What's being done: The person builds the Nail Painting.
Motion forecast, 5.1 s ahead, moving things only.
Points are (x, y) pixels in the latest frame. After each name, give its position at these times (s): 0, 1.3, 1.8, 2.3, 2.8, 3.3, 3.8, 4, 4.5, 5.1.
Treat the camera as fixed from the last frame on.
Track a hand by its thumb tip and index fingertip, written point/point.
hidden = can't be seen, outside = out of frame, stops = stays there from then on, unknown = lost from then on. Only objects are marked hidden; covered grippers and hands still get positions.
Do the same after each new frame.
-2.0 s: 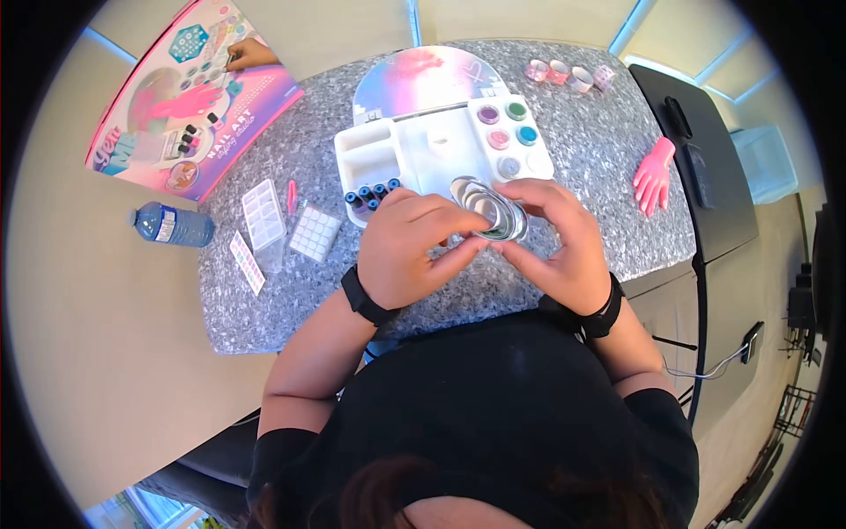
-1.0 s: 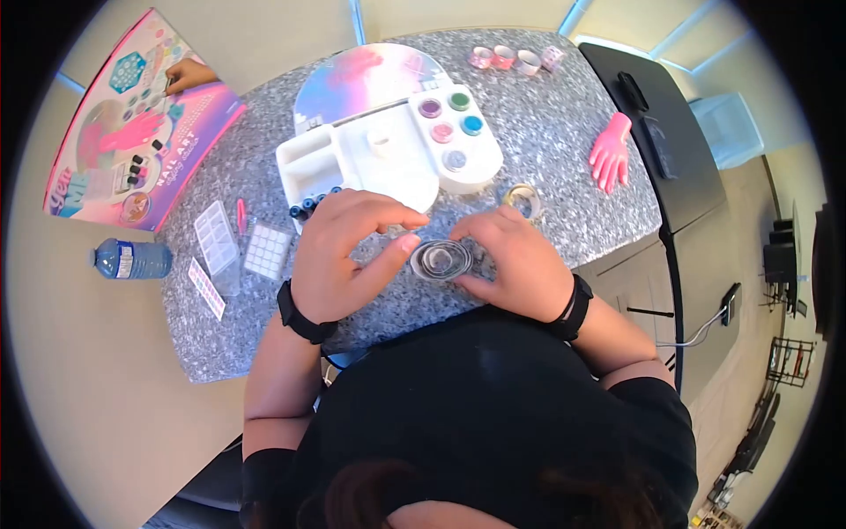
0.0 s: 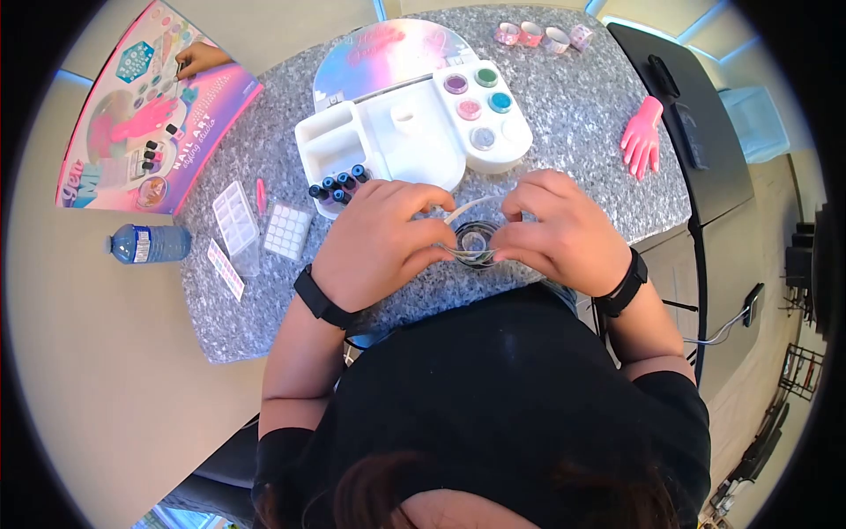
blue-silver nail foil coil: (476, 243) (476, 243) (472, 222) (471, 229) (469, 200) (467, 171) (413, 127) hidden hidden hidden
yellow patterned nail foil roll: (473, 230) (463, 220) (474, 226) (471, 231) (472, 212) (465, 189) (420, 141) (344, 131) (311, 149) (316, 158)
left hand: (441, 258)/(447, 241) (430, 236)/(440, 205) (447, 251)/(453, 211) (447, 244)/(453, 223) (449, 229)/(442, 215) (441, 217)/(434, 171) (353, 193)/(329, 143) (180, 179)/(204, 139) (186, 182)/(222, 135) (191, 237)/(247, 134)
right hand: (506, 254)/(508, 242) (497, 235)/(491, 213) (500, 241)/(490, 197) (486, 248)/(466, 198) (471, 229)/(476, 172) (473, 193)/(463, 148) (422, 149)/(415, 97) (351, 141)/(326, 107) (313, 169)/(293, 118) (518, 39)/(514, 38)

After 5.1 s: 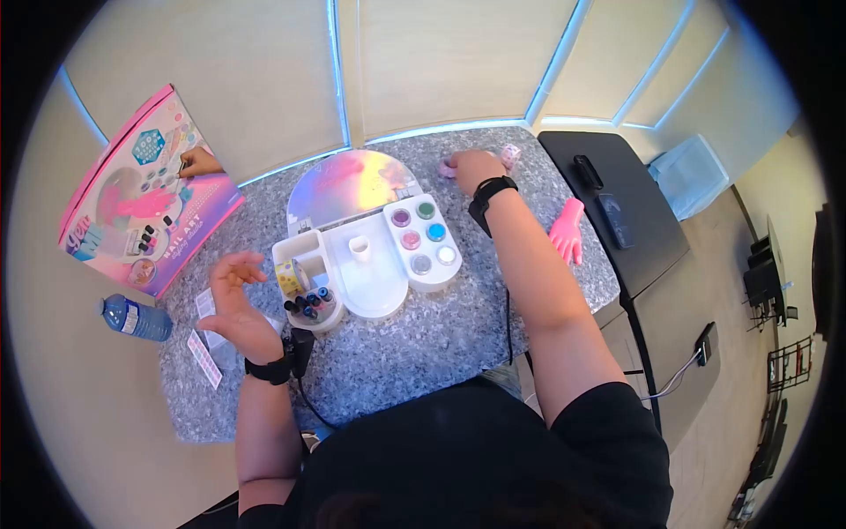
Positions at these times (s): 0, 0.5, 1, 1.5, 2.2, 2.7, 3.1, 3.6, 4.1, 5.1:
light pink nail foil roll: (447, 169) (406, 308) (391, 333) (400, 328) (396, 329) (403, 333) (406, 341) stops
white patterned nail foil roll: (487, 164) (487, 164) (487, 164) (487, 164) (487, 164) (487, 164) (487, 164) (487, 164) (487, 164) (455, 258)
lilac floral nail foil roll: (510, 155) (510, 155) (510, 155) (510, 155) (510, 155) (508, 163) (523, 164) (538, 165) (518, 171) (472, 254)
left hand: (197, 325)/(239, 249) (217, 319)/(283, 280) (384, 342)/(387, 320) (389, 347)/(378, 333) (386, 346)/(390, 313) (394, 353)/(393, 336) (398, 347)/(401, 309) (395, 342)/(399, 299) stops
right hand: (456, 166)/(453, 164) (431, 310)/(422, 308) (411, 341)/(412, 326) (418, 341)/(420, 328) (424, 340)/(416, 323) (502, 167)/(500, 148) (517, 155)/(505, 141) (534, 177)/(539, 147) (524, 169)/(506, 147) (488, 265)/(472, 244)

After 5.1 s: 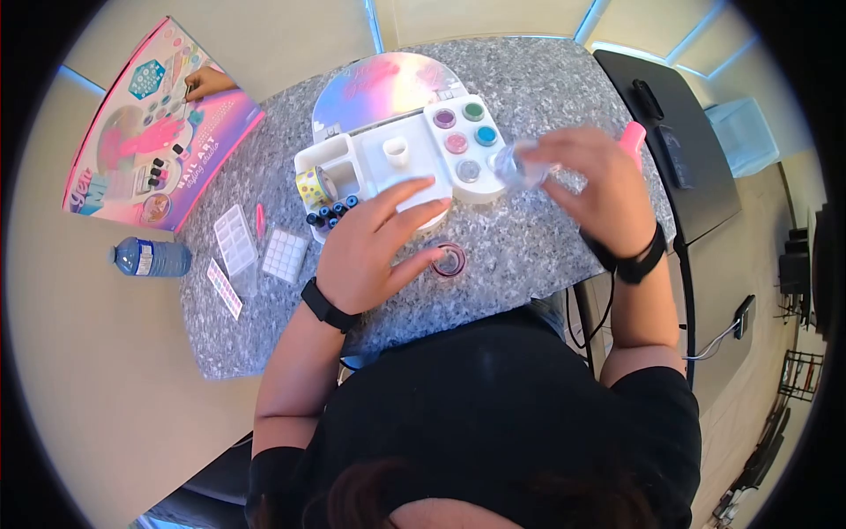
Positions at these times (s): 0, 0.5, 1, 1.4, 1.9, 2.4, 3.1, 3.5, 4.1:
light pink nail foil roll: (448, 259) (448, 259) (448, 259) (451, 259) (449, 258) (449, 258) (449, 258) (444, 265) (436, 230)
bright pink nail foil roll: (448, 259) (448, 259) (448, 259) (451, 259) (449, 258) (449, 258) (449, 258) (444, 265) (436, 230)
white patterned nail foil roll: (510, 165) (549, 155) (549, 155) (549, 155) (526, 188) (455, 266) (451, 262) (446, 266) (444, 229)
lilac floral nail foil roll: (531, 161) (455, 252) (453, 257) (451, 261) (449, 258) (449, 258) (449, 258) (444, 265) (436, 230)
left hand: (435, 255)/(446, 207) (429, 265)/(439, 249) (424, 268)/(419, 252) (434, 273)/(428, 250) (440, 262)/(440, 230) (442, 288)/(427, 265) (431, 281)/(420, 258) (423, 285)/(419, 263) (424, 258)/(421, 242)
right hand: (549, 177)/(532, 149) (485, 261)/(483, 249) (485, 268)/(490, 249) (479, 272)/(482, 251) (531, 213)/(534, 203) (477, 282)/(477, 269) (480, 279)/(484, 269) (474, 287)/(470, 275) (462, 250)/(458, 190)

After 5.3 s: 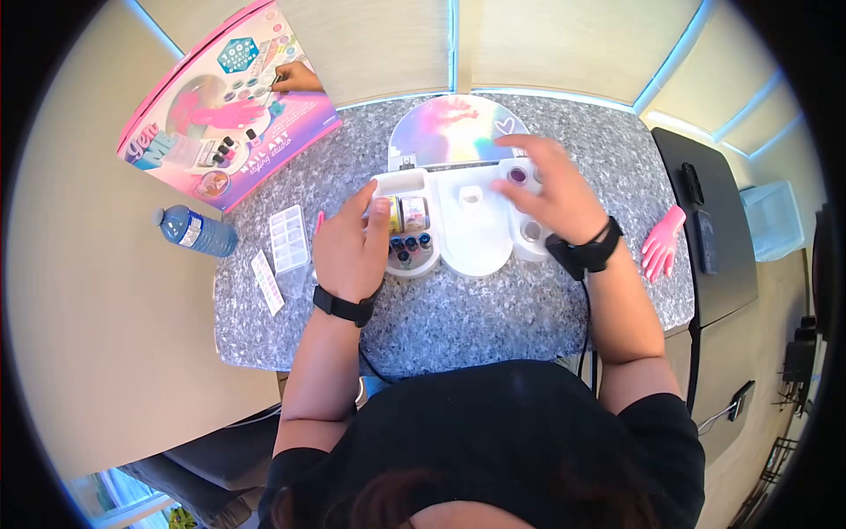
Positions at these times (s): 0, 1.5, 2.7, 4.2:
clear compartment nail case: (288, 238) (391, 155) (410, 161) (410, 161)
white grid adhesive tab sheet: hidden hidden (348, 263) (420, 173)
left hand: (383, 194)/(373, 180) (403, 159)/(363, 114) (352, 265)/(336, 228) (404, 165)/(391, 158)
right hand: (502, 183)/(501, 146) (569, 178)/(566, 157) (634, 182)/(577, 218) (615, 169)/(563, 198)

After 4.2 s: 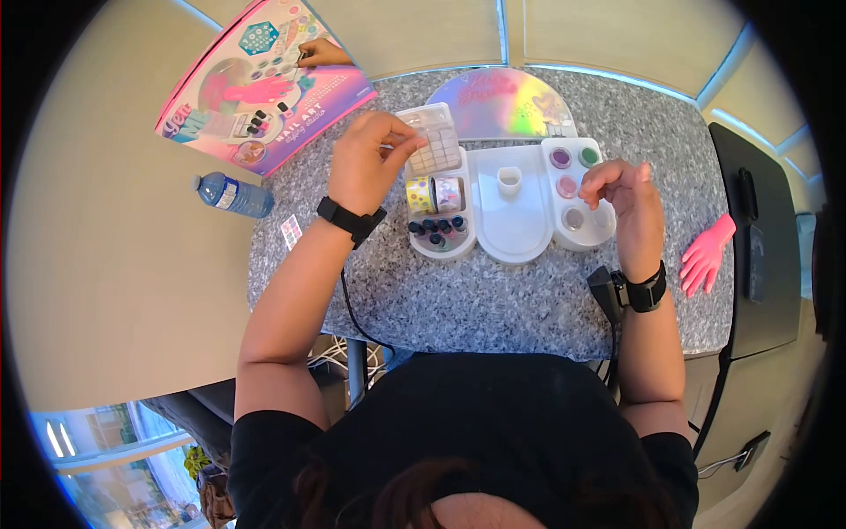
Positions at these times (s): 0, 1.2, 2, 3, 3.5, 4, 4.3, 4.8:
clear plastic lid: hidden (333, 212) (366, 175) hidden hidden hidden hidden hidden
pink nail sticker strip: (291, 231) hidden hidden (295, 242) (321, 211) (416, 161) (423, 161) (410, 158)
left hand: (421, 139)/(408, 132) (354, 217)/(337, 187) (354, 177)/(347, 161) (299, 239)/(286, 207) (301, 202)/(290, 185) (377, 158)/(383, 147) (394, 163)/(400, 147) (349, 206)/(337, 189)
right hand: (647, 159)/(587, 186) (632, 161)/(581, 187) (610, 158)/(574, 186) (608, 164)/(576, 187) (600, 164)/(575, 184) (593, 165)/(573, 187) (589, 167)/(572, 190) (582, 171)/(572, 192)

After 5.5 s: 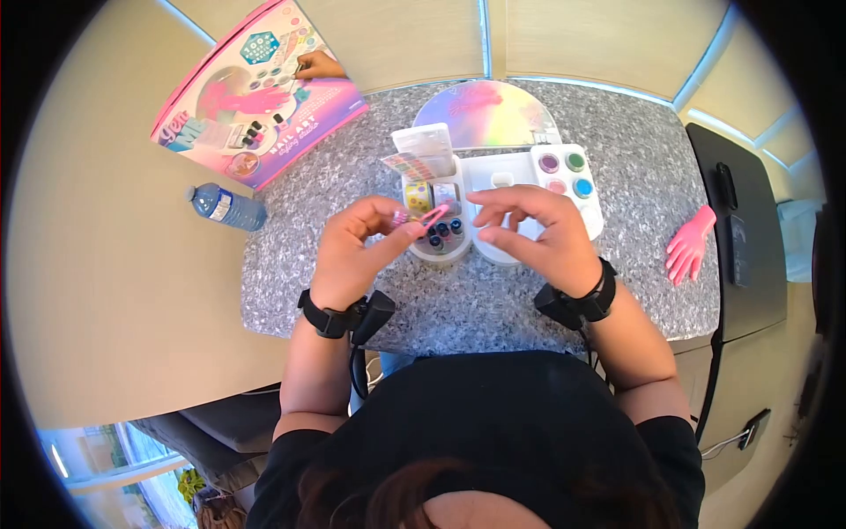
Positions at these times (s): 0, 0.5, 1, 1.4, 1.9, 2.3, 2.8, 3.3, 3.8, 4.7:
pink tweezers: (431, 217) (488, 204) (488, 218) (494, 221) (496, 222) (487, 224) (461, 167) (449, 167) stops
pink practice hand: (689, 243) (689, 243) (689, 243) (689, 243) (689, 243) (689, 243) (689, 243) (689, 243) (689, 243) (607, 186)
left hand: (412, 222)/(406, 215) (443, 208)/(437, 195) (450, 225)/(447, 214) (453, 229)/(450, 217) (455, 230)/(451, 218) (463, 235)/(458, 222) (329, 166)/(346, 154) (361, 161)/(378, 153) (385, 166)/(397, 158) (380, 168)/(393, 150)
right hand: (487, 227)/(476, 206) (502, 208)/(511, 194) (506, 215)/(513, 206) (509, 219)/(518, 209) (512, 217)/(521, 208) (496, 218)/(502, 208) (472, 149)/(474, 144) (460, 162)/(460, 163) (572, 157)/(584, 142) (632, 207)/(612, 155)

